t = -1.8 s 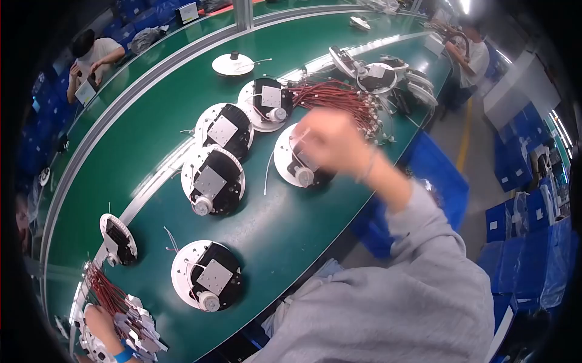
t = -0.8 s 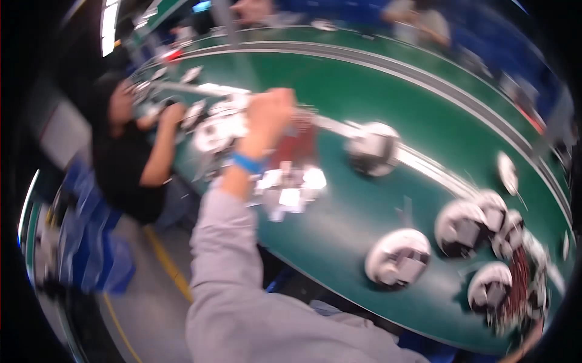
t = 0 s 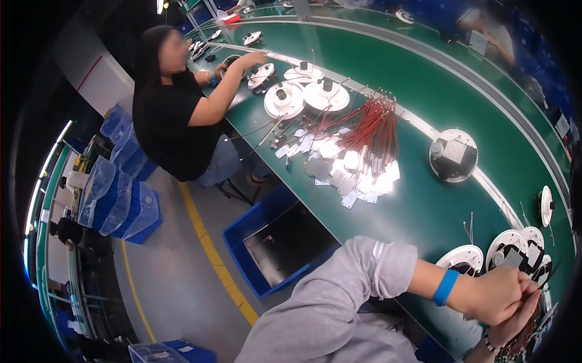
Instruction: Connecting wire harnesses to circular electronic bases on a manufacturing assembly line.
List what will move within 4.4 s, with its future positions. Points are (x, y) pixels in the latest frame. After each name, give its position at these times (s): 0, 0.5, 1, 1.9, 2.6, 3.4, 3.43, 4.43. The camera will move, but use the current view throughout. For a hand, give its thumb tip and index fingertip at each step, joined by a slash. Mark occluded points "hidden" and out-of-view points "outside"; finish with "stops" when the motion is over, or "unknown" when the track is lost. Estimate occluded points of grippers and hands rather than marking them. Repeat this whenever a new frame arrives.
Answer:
round white base with black module and motor: (460, 263) (460, 263) (459, 266) (456, 271) (456, 271) (458, 273) (459, 273) (452, 276)
red wire harness with green circuit board: (537, 289) (501, 303) (507, 289) (477, 267) (474, 260) (473, 262) (474, 261) (455, 233)
red wire harness with white plate: (529, 272) (507, 280) (504, 282) (476, 263) (474, 258) hidden hidden (445, 225)
left hand: (514, 306)/(505, 301) (534, 229)/(523, 248) (514, 267)/(522, 268) (469, 247)/(466, 250) (469, 245)/(468, 251) (468, 246)/(468, 253) (469, 245)/(469, 253) (443, 169)/(444, 160)
right hand: (540, 287)/(528, 278) (500, 307)/(488, 314) (509, 300)/(509, 296) (482, 274)/(485, 275) (479, 266)/(481, 266) (476, 267)/(478, 263) (476, 268)/(477, 263) (473, 254)/(467, 255)

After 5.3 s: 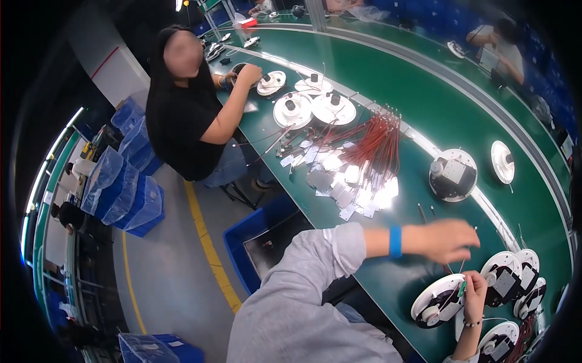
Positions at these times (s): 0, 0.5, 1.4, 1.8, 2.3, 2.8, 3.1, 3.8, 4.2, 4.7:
round white base with black module and motor: (439, 300) (437, 305) (308, 148) (259, 113) (289, 78) (267, 108) stops
round white base with black module and motor: (502, 162) (502, 162) (502, 162) (502, 162) (502, 162) (467, 127) (471, 126) (471, 314) (440, 297) (448, 299)
red wire harness with green circuit board: (459, 286) (459, 296) (221, 152) (211, 133) hidden hidden hidden hidden hidden hidden
red wire harness with white plate: (446, 265) (432, 239) (222, 144) (215, 128) hidden hidden hidden hidden hidden hidden
left hand: (462, 256)/(473, 244) (457, 279)/(454, 282) (309, 144)/(298, 143) (260, 112)/(254, 115) (308, 90)/(304, 81) (450, 127)/(454, 125) (467, 104)/(464, 102) (502, 288)/(498, 278) (472, 258)/(461, 257) (360, 144)/(352, 140)
right hand: (467, 275)/(461, 277) (466, 306)/(471, 299) (411, 332)/(422, 319) (402, 332)/(409, 322) (396, 332)/(400, 324) (400, 329)/(403, 323) (400, 331)/(403, 325) (442, 322)/(492, 305) (459, 301)/(465, 284) (460, 305)/(479, 288)

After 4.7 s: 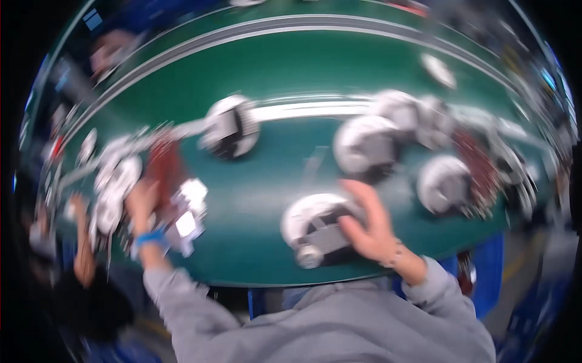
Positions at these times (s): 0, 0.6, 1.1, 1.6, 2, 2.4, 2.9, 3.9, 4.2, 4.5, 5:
round white base with black module and motor: (320, 229) (320, 229) (320, 229) (320, 229) (320, 229) (320, 229) (320, 229) (320, 221) (321, 219) (316, 217) (325, 227)
red wire harness with white plate: hidden (127, 193) (146, 173) (229, 214) (328, 177) (310, 177) (323, 216) (326, 212) (320, 206) (309, 197) (314, 198)
red wire harness with green circuit board: hidden hidden (454, 127) (514, 121) (376, 156) (314, 215) (329, 221) (331, 212) (323, 206) (312, 199) (320, 197)
left hand: (157, 183)/(152, 185) (110, 156)/(112, 150) (140, 157)/(143, 155) (210, 168)/(213, 179) (382, 243)/(378, 245) (326, 220)/(338, 205) (299, 196)/(316, 201) (305, 186)/(298, 206) (305, 183)/(298, 205) (305, 177)/(302, 200) (320, 190)/(318, 194)
right hand: (347, 219)/(349, 188) (472, 145)/(469, 139) (462, 128)/(461, 127) (507, 129)/(507, 142) (386, 207)/(364, 212) (367, 223)/(356, 222) (346, 230)/(341, 225) (338, 211)/(344, 210) (335, 209)/(345, 209) (319, 204)/(325, 200) (327, 201)/(336, 197)

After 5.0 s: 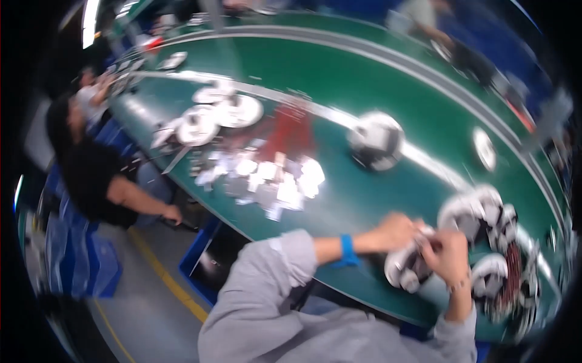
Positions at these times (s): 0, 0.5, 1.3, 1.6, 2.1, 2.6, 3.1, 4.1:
round white base with black module and motor: (411, 261) (410, 257) (416, 252) (422, 248) (426, 249) (420, 249) (421, 250) (418, 253)
red wire harness with white plate: (422, 235) (424, 238) (406, 247) (428, 256) (428, 242) (419, 243) (420, 241) hidden
red wire harness with green circuit board: (426, 237) (430, 239) (413, 248) (435, 253) (434, 241) (422, 244) (421, 243) hidden
left hand: (419, 232)/(412, 234) (415, 220)/(398, 238) (410, 222)/(404, 237) (405, 228)/(403, 242) (402, 221)/(401, 229) (403, 229)/(412, 227) (404, 236)/(409, 237) (399, 245)/(408, 243)
right hand: (427, 242)/(432, 243) (431, 242)/(431, 238) (415, 246)/(421, 245) (435, 233)/(443, 234) (446, 227)/(441, 227) (432, 242)/(429, 239) (434, 240)/(434, 237) (421, 249)/(421, 243)

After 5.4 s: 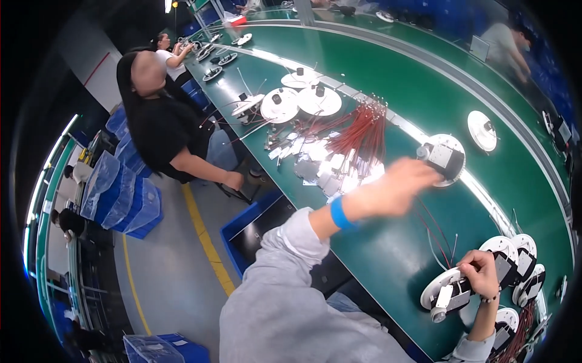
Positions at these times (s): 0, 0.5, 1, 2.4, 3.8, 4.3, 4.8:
round white base with black module and motor: (447, 290) (447, 301) (424, 214) (244, 103) (254, 105) stops
round white base with black module and motor: (482, 131) (482, 131) (482, 131) (482, 131) (460, 80) (430, 329) (431, 295)
red wire harness with white plate: (442, 259) (461, 299) (414, 245) hidden hidden hidden hidden
red wire harness with green circuit board: (452, 263) (463, 289) (319, 182) hidden hidden hidden hidden
left hand: (410, 197)/(438, 184) (459, 285)/(470, 273) (395, 232)/(398, 214) (256, 108)/(249, 99) (480, 46)/(475, 44) (499, 299)/(501, 296) (411, 163)/(405, 151)
right hand: (461, 266)/(463, 269) (470, 280)/(472, 282) (436, 314)/(446, 298) (389, 322)/(393, 314) (408, 321)/(425, 307) (469, 311)/(469, 303) (456, 267)/(449, 269)

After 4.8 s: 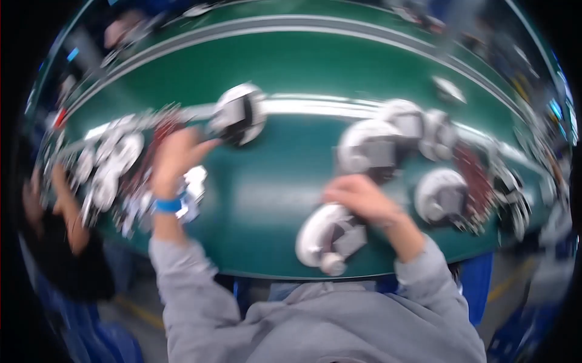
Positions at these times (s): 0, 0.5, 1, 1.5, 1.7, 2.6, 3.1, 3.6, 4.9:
red wire harness with white plate: hidden hidden (116, 163) (131, 134) (143, 116) (344, 209) (311, 134) (257, 156) (191, 121)
red wire harness with green circuit board: hidden hidden (460, 152) (504, 146) (520, 166) (386, 114) (350, 153) (276, 140) (255, 172)
left hand: (210, 149)/(200, 143) (148, 151)/(142, 159) (90, 137)/(96, 129) (108, 117)/(118, 105) (117, 112)/(126, 102) (347, 195)/(363, 163) (335, 196)/(328, 190) (261, 161)/(256, 130) (155, 132)/(172, 124)
right hand: (324, 197)/(322, 204) (365, 220)/(358, 207) (465, 160)/(465, 154) (502, 150)/(501, 153) (523, 156)/(520, 158) (369, 180)/(363, 180) (371, 112)/(353, 128) (267, 127)/(262, 135) (262, 175)/(266, 178)

